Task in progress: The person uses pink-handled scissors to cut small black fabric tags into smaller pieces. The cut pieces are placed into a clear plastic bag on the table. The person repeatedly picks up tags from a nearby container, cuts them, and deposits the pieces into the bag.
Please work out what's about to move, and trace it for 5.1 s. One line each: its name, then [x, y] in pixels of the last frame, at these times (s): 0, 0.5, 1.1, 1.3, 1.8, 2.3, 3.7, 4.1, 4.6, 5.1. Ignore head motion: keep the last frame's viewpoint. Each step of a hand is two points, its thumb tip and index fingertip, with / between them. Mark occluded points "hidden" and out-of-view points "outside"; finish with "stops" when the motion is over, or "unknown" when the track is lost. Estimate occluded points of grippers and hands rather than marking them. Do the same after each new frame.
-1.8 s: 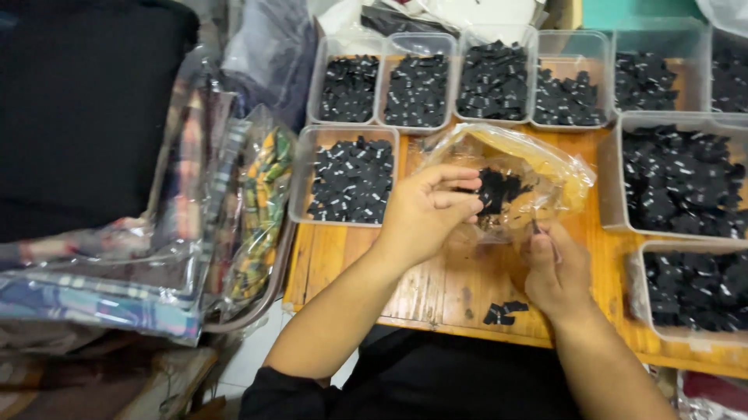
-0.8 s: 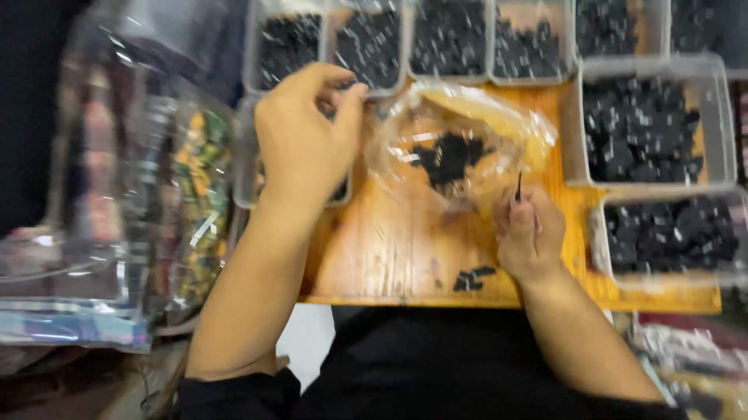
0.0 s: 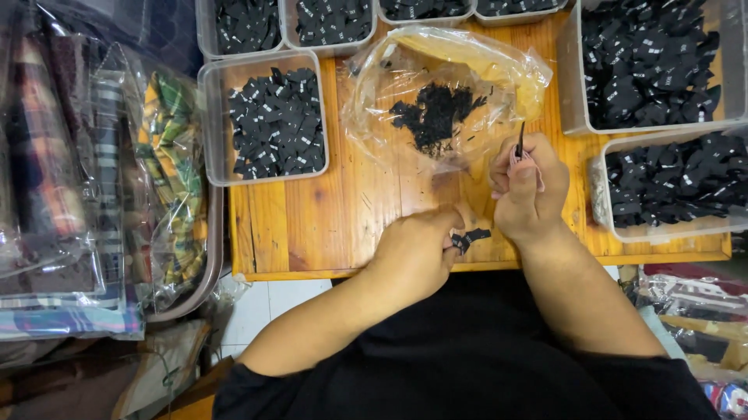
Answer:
pink-handled scissors: [521, 156] [518, 157] [517, 154] [514, 141] [501, 115] [503, 119] [505, 127] [508, 126] [479, 140] [476, 143]
small black fabric tag: [457, 241] [447, 227] [451, 175] [449, 120] [450, 121] [456, 123] [455, 127] [449, 118] [443, 112] [445, 119]
left hand: [455, 252]/[459, 227] [445, 231]/[445, 224] [437, 186]/[454, 180] [446, 120]/[460, 100] [453, 137]/[450, 81] [455, 135]/[457, 113] [449, 124]/[457, 119] [445, 127]/[444, 109] [437, 110]/[439, 100] [439, 117]/[443, 110]
right hand: [532, 160]/[500, 165] [524, 162]/[496, 168] [522, 158]/[492, 164] [515, 143]/[490, 151] [461, 132]/[468, 113] [464, 125]/[466, 117] [464, 125]/[463, 122] [466, 122]/[467, 114] [476, 143]/[466, 156] [468, 150]/[468, 150]

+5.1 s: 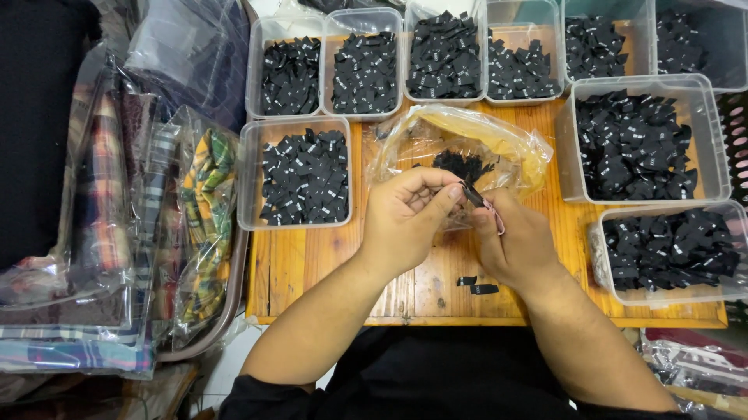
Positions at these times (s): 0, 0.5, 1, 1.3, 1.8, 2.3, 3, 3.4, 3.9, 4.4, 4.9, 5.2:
small black fabric tag: [463, 187] [464, 187] [461, 181] [440, 178] [456, 182] [459, 181] [462, 190] stops
left hand: [458, 185]/[461, 179] [460, 186]/[465, 179] [454, 178]/[456, 164] [446, 179]/[446, 153] [454, 186]/[452, 160] [453, 180]/[456, 172] [461, 191]/[461, 185] [461, 193]/[462, 187] stops
right hand: [480, 212]/[478, 212] [480, 209]/[482, 220] [503, 207]/[489, 227] [503, 207]/[490, 229] [493, 210]/[483, 225] [483, 211]/[478, 224] [481, 211]/[474, 224] [481, 210]/[478, 226] [479, 210]/[483, 229] [481, 213]/[485, 233] [472, 212]/[481, 232] [471, 213]/[479, 232]

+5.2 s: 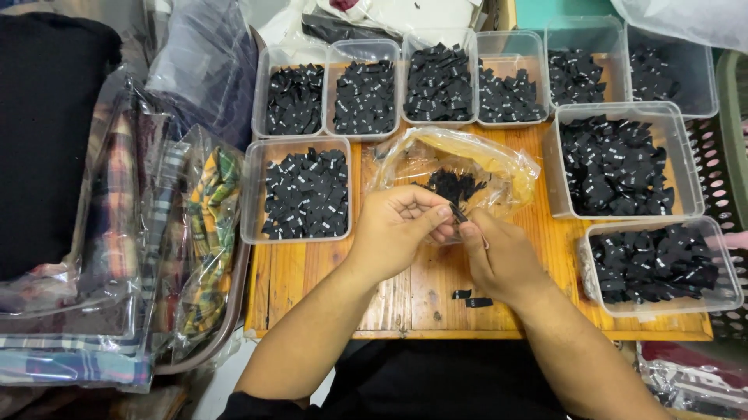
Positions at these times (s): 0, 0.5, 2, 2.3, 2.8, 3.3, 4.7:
pink-handled scissors: [466, 222] [465, 222] [485, 217] [490, 213] [485, 223] [491, 225] [507, 228]
small black fabric tag: [452, 207] [453, 208] [449, 202] [448, 198] [442, 191] [436, 183] hidden
left hand: [449, 206]/[451, 205] [447, 205]/[449, 204] [443, 203]/[448, 197] [438, 202]/[444, 187] [436, 194]/[439, 176] [425, 192]/[429, 168] [397, 99]/[406, 109]
right hand: [464, 227]/[472, 245] [464, 224]/[469, 244] [492, 216]/[480, 246] [501, 216]/[488, 247] [489, 228]/[479, 249] [498, 231]/[484, 253] [512, 237]/[498, 250]

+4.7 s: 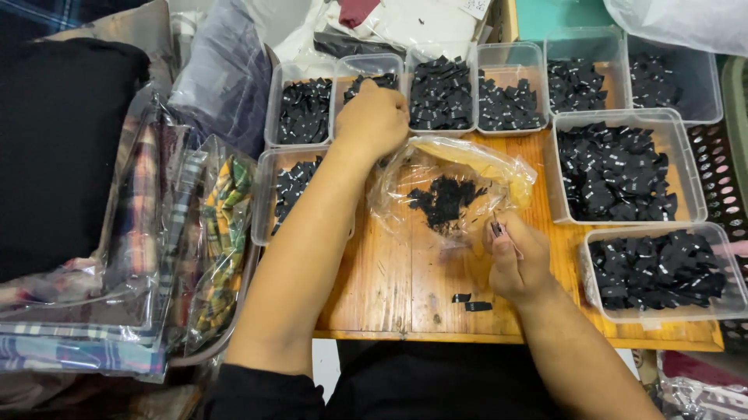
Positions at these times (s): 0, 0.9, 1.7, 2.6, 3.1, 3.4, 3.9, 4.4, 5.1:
pink-handled scissors: [498, 231] [513, 233] [506, 240] [498, 239] [503, 233] [501, 233] [488, 223] [464, 235] [462, 235]
small black fabric tag: [462, 297] [462, 297] [463, 296] [461, 242] [456, 239] [462, 236] [448, 221] stops
left hand: [396, 109]/[406, 118] [446, 174]/[454, 181] [460, 300]/[462, 288] [457, 244]/[463, 238] [459, 241]/[464, 227] [459, 237]/[458, 228] [439, 221]/[444, 214] stops
right hand: [501, 239]/[491, 252] [519, 241]/[500, 246] [510, 242]/[487, 248] [454, 249]/[456, 238] [466, 240]/[464, 231] [462, 233]/[462, 226] [486, 226]/[463, 228] [467, 236]/[458, 248] [461, 233]/[448, 245]

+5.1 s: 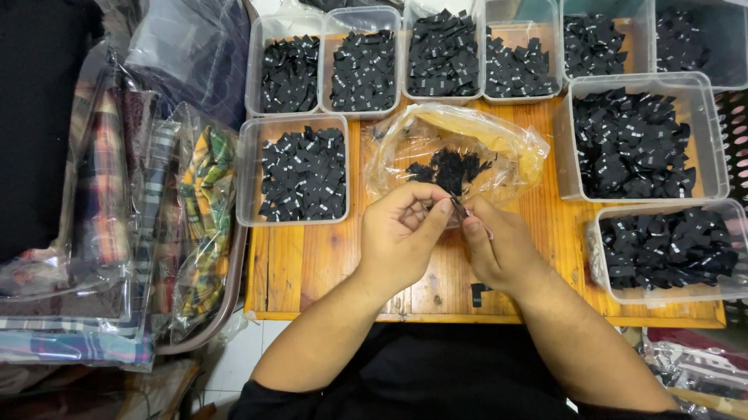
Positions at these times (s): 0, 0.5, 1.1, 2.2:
pink-handled scissors: [469, 216] [465, 213] [460, 210] [492, 202]
right hand: [469, 214]/[453, 225] [472, 214]/[460, 231] [464, 212]/[459, 231] [486, 204]/[479, 218]

